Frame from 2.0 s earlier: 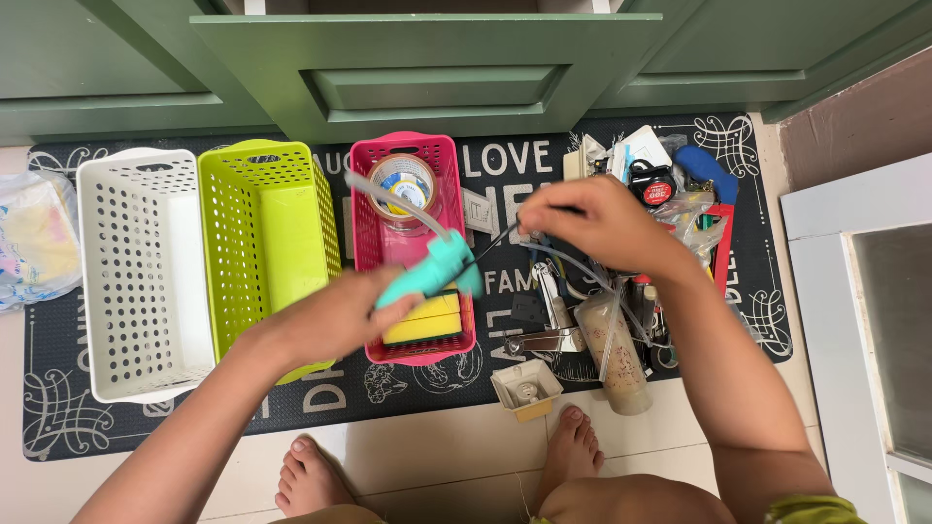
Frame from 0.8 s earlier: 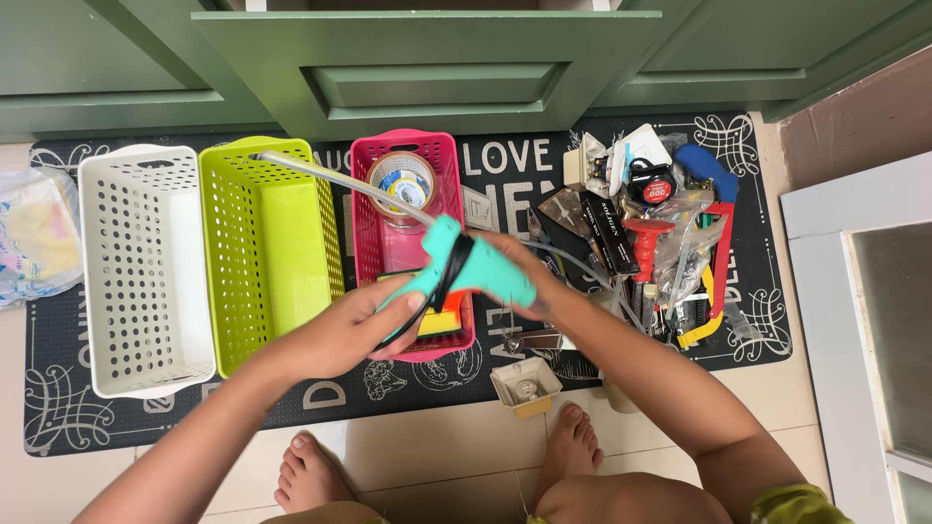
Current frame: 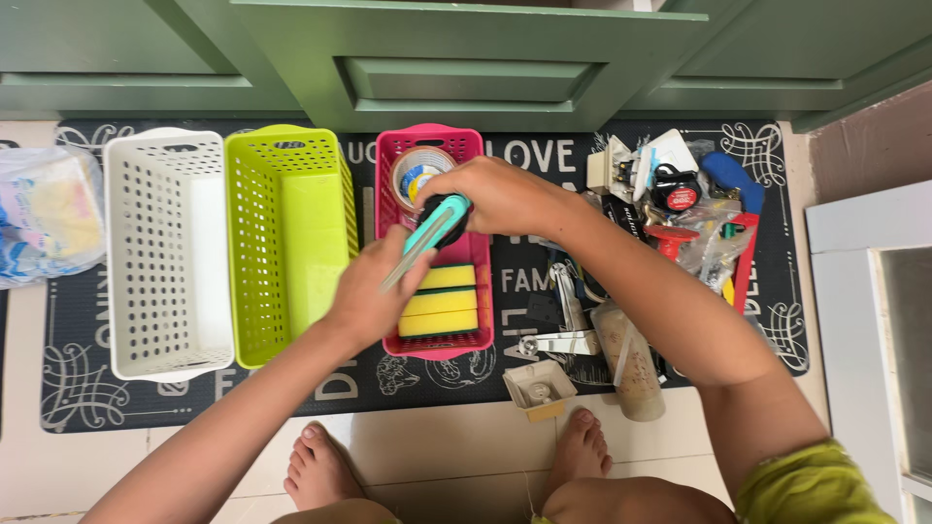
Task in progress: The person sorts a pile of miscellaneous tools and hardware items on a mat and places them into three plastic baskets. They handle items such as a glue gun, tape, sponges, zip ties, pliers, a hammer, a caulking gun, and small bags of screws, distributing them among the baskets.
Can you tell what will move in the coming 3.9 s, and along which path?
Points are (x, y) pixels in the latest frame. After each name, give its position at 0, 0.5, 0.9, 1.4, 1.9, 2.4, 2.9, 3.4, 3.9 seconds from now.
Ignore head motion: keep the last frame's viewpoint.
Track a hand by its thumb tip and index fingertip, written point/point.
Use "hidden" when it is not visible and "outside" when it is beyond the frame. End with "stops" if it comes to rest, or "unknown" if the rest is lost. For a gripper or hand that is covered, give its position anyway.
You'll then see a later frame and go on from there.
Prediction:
teal glue gun: (441, 221) (475, 232) (480, 224) (474, 186) (478, 186) (461, 231) (470, 187) (479, 205) (479, 205)
left hand: (430, 258)/(406, 251) (420, 240)/(436, 203) (411, 224)/(425, 207) (412, 216)/(421, 204) (413, 218)/(420, 203) (428, 225)/(425, 205) (455, 239)/(446, 237) (538, 268)/(572, 241) (593, 280)/(612, 264)
right hand: (469, 223)/(422, 206) (476, 210)/(450, 212) (488, 195)/(452, 205) (467, 215)/(456, 202) (470, 243)/(454, 208) (464, 226)/(454, 188) (469, 233)/(460, 218) (725, 283)/(722, 275) (647, 292)/(655, 293)

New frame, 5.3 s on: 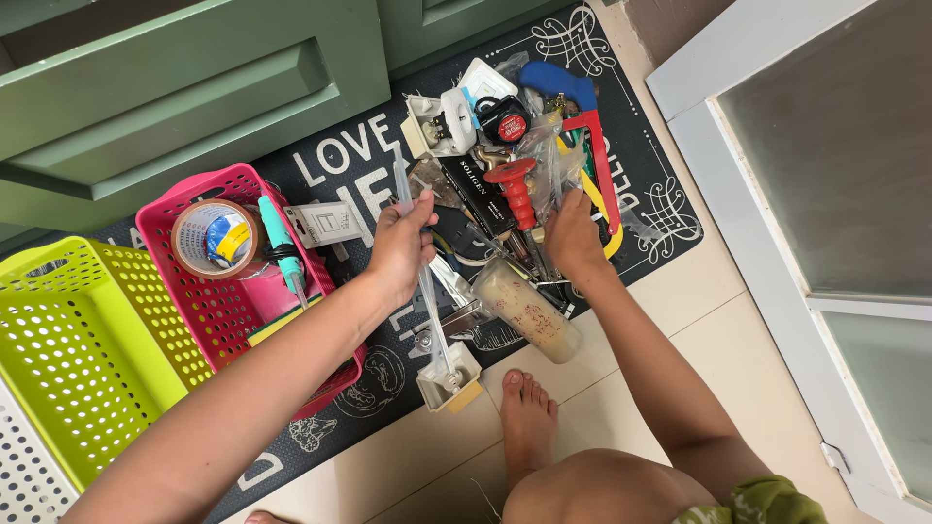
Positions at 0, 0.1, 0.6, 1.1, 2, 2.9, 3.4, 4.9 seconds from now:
bunch of clear glue sticks: (418, 255) (421, 255) (432, 232) (396, 253) (400, 250) (408, 247) (391, 246) (381, 252)
clear bag of screws: (550, 167) (550, 167) (550, 167) (551, 164) (675, 147) (627, 162) stops
red-handled chisel: (518, 196) (518, 196) (518, 196) (518, 196) (518, 196) (523, 187) (580, 153) (572, 162)
black Soligen box: (478, 196) (478, 196) (478, 196) (478, 196) (478, 196) (478, 196) (478, 196) (517, 202)
left hand: (427, 194)/(423, 206) (427, 191)/(425, 206) (418, 184)/(433, 183) (388, 200)/(400, 211) (391, 201)/(401, 208) (402, 194)/(401, 206) (380, 195)/(383, 204) (365, 203)/(374, 210)
right hand: (554, 213)/(567, 205) (566, 202)/(571, 196) (489, 259)/(488, 213) (536, 196)/(578, 170) (679, 151)/(700, 140) (512, 204)/(549, 158) (566, 163)/(613, 124) (514, 234)/(535, 192)

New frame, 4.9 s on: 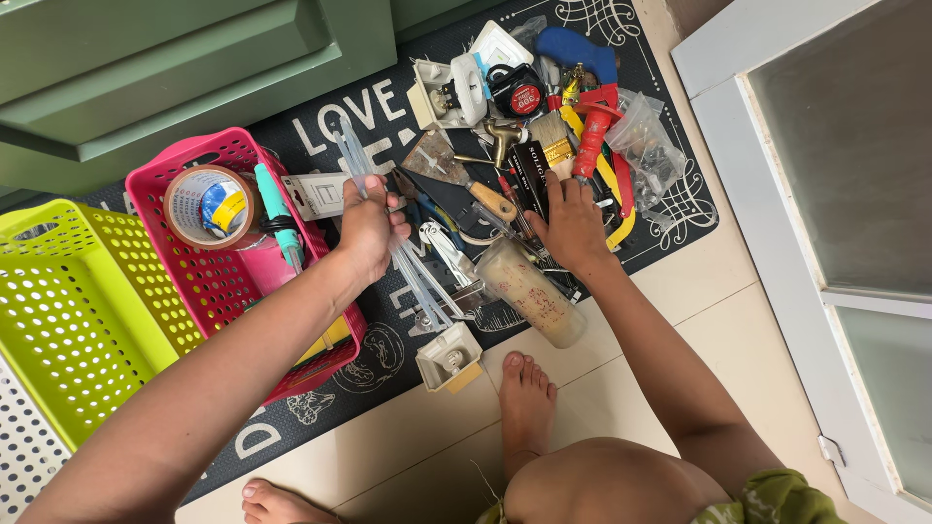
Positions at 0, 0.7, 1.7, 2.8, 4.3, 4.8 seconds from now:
bunch of clear glue sticks: (389, 229) (330, 254) (68, 382) outside (180, 309) (119, 324)
white tape roll: hidden hidden (473, 214) (210, 194) stops
left hand: (374, 175)/(384, 184) (335, 187)/(336, 203) (140, 281)/(138, 274) (79, 278)/(96, 277) (250, 266)/(231, 255) (226, 271)/(210, 258)
right hand: (528, 215)/(552, 172) (479, 227)/(480, 227) (464, 227)/(461, 217) (138, 327)/(133, 284) (279, 313)/(270, 284) (293, 334)/(290, 287)

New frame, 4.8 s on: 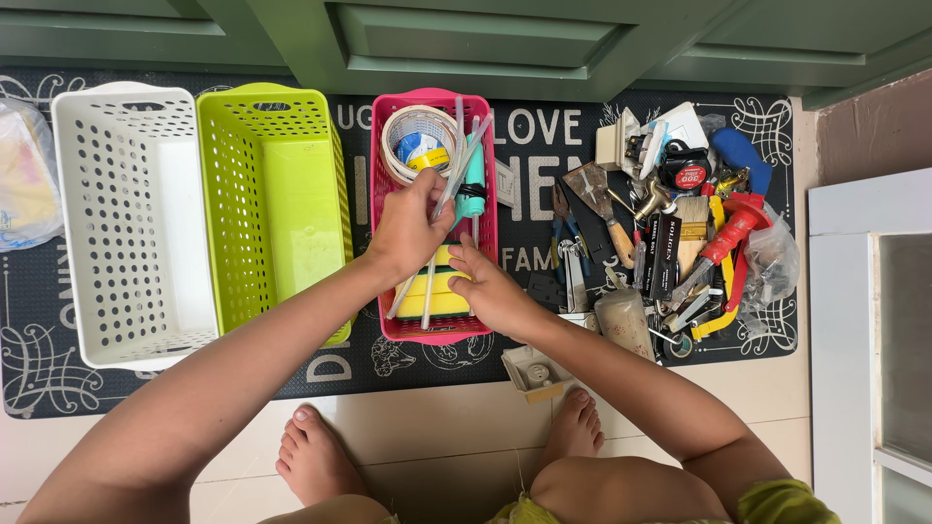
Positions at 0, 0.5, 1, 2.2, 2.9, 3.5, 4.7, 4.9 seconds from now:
bunch of clear glue sticks: (441, 211) (444, 207) (447, 206) (476, 175) (488, 165) stops
pink plastic basket: (434, 215) (434, 215) (434, 215) (434, 215) (421, 212) (448, 207) (463, 199) (460, 199)
blister pack of metal hardware: (505, 183) (505, 183) (505, 183) (505, 183) (505, 183) (519, 187) (596, 204) (596, 204)
metal can opener: (574, 288) (574, 288) (574, 288) (565, 303) (555, 310) (556, 317) stops
left hand: (449, 208)/(441, 192) (454, 210)/(438, 190) (453, 212)/(443, 184) (479, 224)/(469, 198) (386, 229)/(362, 186) (410, 229)/(393, 203) (443, 202)/(408, 168) (519, 224)/(508, 187)
right hand: (454, 281)/(458, 243) (480, 185)/(484, 159) (468, 155)/(474, 136) (566, 293)/(589, 269) (573, 266)/(573, 252) (521, 216)/(537, 161) (543, 250)/(577, 215) (556, 238)/(569, 238)

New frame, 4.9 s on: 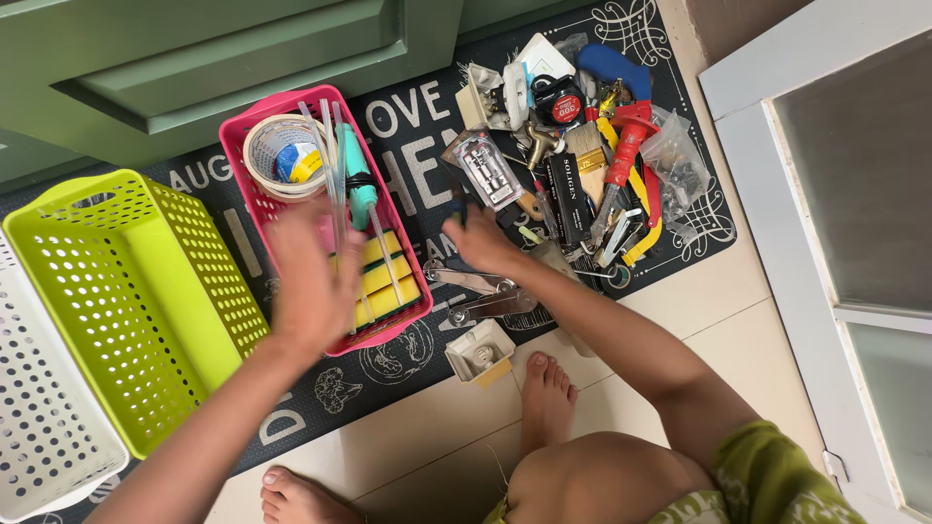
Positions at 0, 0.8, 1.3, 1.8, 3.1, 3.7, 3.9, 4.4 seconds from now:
red-handled chisel: (625, 151) (622, 148) (487, 166) (433, 181) stops
blue-handled pliers: (460, 201) (409, 274) (391, 270) (346, 283) (348, 298) (343, 300) (345, 289) (334, 287)
black and red tape measure: (559, 102) (559, 102) (559, 102) (559, 102) (284, 231) (315, 233) (323, 234) (323, 234)
left hand: (355, 238)/(325, 204) (420, 255)/(429, 269) (405, 253)/(414, 262) (359, 267)/(368, 267) (366, 313)/(358, 282) (365, 308)/(361, 289) (360, 309)/(360, 293) (353, 276)/(353, 267)
right hand: (445, 220)/(464, 213) (604, 182)/(629, 179) (504, 209)/(514, 195) (463, 210)/(451, 195) (306, 240)/(287, 225) (307, 239)/(303, 232) (308, 243)/(279, 218) (551, 206)/(583, 182)

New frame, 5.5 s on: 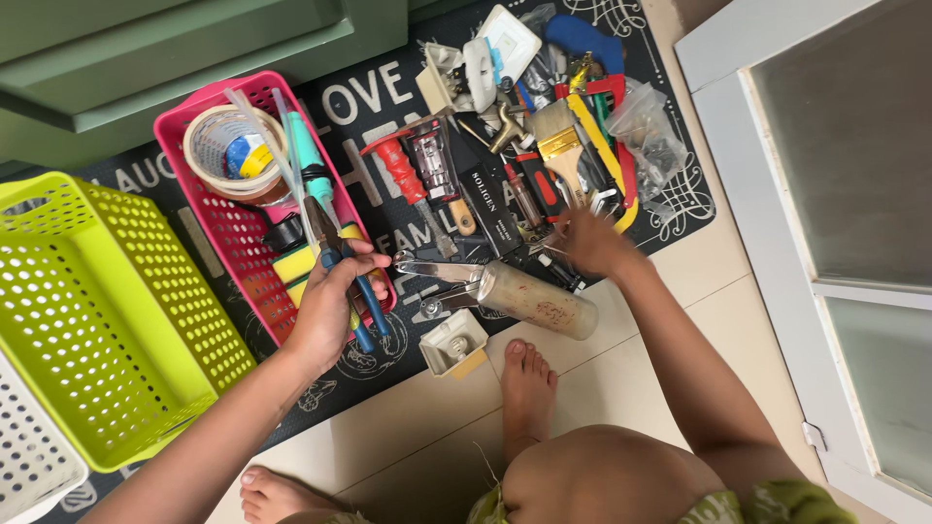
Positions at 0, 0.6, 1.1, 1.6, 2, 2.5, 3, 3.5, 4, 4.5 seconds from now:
red-handled chisel: (403, 175) (403, 175) (403, 175) (403, 175) (403, 175) (403, 175) (403, 175) (403, 175) (403, 164) (77, 293)
blister pack of metal hardware: (435, 163) (435, 163) (435, 163) (430, 159) (436, 251) (423, 255) stops
blue-handled pliers: (344, 277) (338, 277) (336, 282) (335, 283) (329, 286) (338, 274) (361, 269) (318, 304) (85, 398) (24, 430)
translucent plastic bottle: (537, 301) (624, 255) (682, 233) (694, 244) stops
wooden-handled putty knife: (460, 213) (460, 213) (460, 213) (460, 213) (460, 213) (439, 159) (425, 208) (295, 329) outside outside
left hand: (359, 261)/(364, 250) (358, 265)/(361, 253) (355, 268)/(359, 255) (349, 269)/(358, 253) (346, 270)/(353, 256) (355, 259)/(359, 246) (377, 245)/(389, 241) (330, 275)/(343, 266) (107, 359)/(119, 336) (28, 390)/(52, 383)
right hand: (552, 247)/(563, 228) (607, 258)/(611, 232) (669, 216)/(716, 204) (435, 160)/(453, 155) (450, 244)/(459, 245) (460, 193)/(466, 171) (449, 264)/(456, 241) (399, 221)/(390, 244) (412, 200)/(417, 176) (135, 331)/(110, 281)

